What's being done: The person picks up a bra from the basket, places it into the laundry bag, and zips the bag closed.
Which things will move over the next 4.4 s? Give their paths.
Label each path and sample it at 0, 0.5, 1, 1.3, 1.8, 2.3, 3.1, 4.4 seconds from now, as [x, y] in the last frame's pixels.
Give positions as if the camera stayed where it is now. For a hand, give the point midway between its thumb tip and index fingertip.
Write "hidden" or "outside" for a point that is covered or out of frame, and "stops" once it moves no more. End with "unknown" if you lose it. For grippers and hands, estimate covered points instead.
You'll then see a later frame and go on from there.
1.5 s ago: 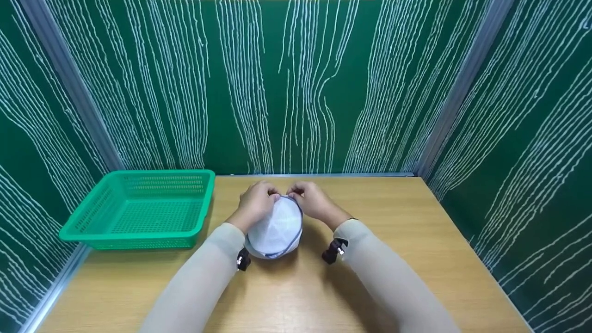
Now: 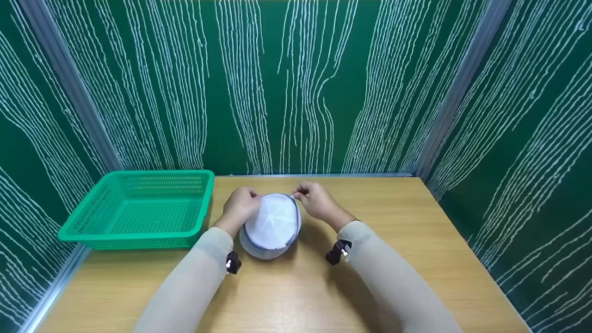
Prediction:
left hand: [271, 198] [295, 194] [286, 194] [282, 193] [272, 192] [268, 193] [295, 189] unknown

